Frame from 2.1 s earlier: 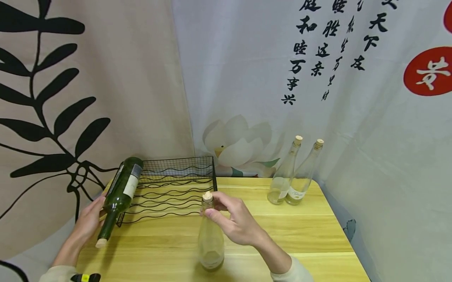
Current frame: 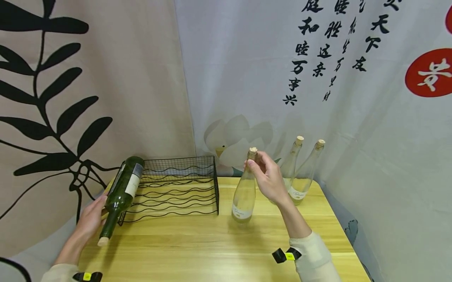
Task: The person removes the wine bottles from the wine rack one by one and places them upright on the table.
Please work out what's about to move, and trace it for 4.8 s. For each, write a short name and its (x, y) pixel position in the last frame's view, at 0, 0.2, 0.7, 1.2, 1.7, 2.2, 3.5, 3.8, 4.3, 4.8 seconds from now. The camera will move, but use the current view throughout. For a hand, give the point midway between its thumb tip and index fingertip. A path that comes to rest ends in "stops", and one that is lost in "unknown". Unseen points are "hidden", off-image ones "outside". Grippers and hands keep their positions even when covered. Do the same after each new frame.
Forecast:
clear glass bottle with cork: (245, 190) (247, 186) (255, 181) (262, 177) stops
right hand: (243, 159) (246, 155) (255, 149) (263, 146) (266, 145) (267, 146) (271, 144) (269, 143) (253, 151) (236, 162)

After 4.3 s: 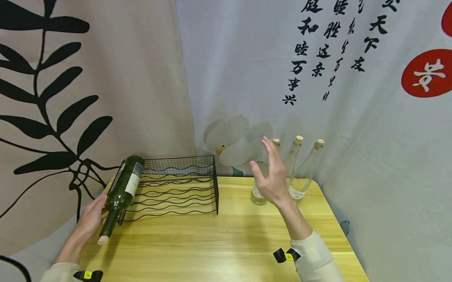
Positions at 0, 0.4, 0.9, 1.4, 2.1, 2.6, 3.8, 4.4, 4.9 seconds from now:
right hand: (253, 150) (236, 161) (223, 170) (219, 175) (216, 180) (213, 181) stops

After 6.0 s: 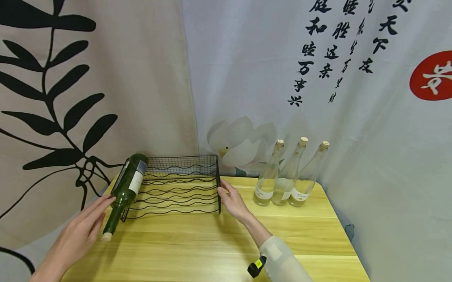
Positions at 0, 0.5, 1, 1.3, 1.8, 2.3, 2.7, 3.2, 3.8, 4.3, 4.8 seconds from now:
green wine bottle: (127, 189) (127, 189) (127, 189) (127, 189) (128, 191) (127, 192) (128, 187) (127, 180) (125, 176) (124, 173) (122, 172)
left hand: (106, 206) (108, 217) (108, 220) (108, 221) (115, 216) (112, 213) (113, 204) (116, 193) (111, 181) (109, 175) (107, 172)

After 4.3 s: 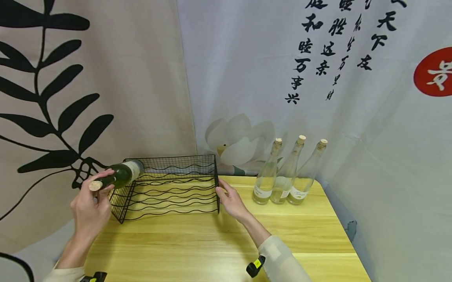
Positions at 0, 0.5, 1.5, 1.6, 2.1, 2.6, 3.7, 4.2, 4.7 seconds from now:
green wine bottle: (120, 175) (118, 173) (125, 189) (127, 191) (145, 206) (162, 214) (179, 228) stops
left hand: (104, 177) (102, 174) (104, 183) (107, 185) (127, 197) (149, 203) (174, 211) stops

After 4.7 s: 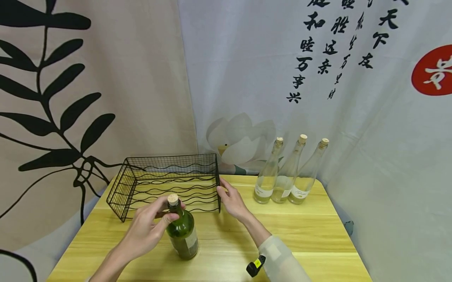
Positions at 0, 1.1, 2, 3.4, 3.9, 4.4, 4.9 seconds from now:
left hand: (177, 208) (179, 207) (178, 203) (123, 182) (106, 182) (101, 185) (104, 188)

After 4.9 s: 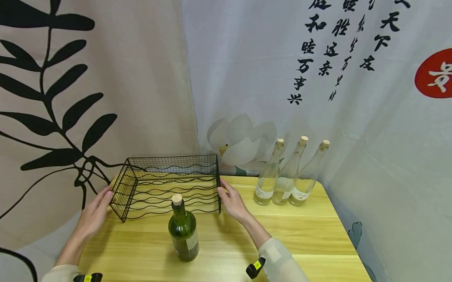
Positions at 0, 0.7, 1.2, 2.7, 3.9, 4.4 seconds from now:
right hand: (214, 182) (215, 182) (215, 182) (189, 193) (172, 206) (172, 207)

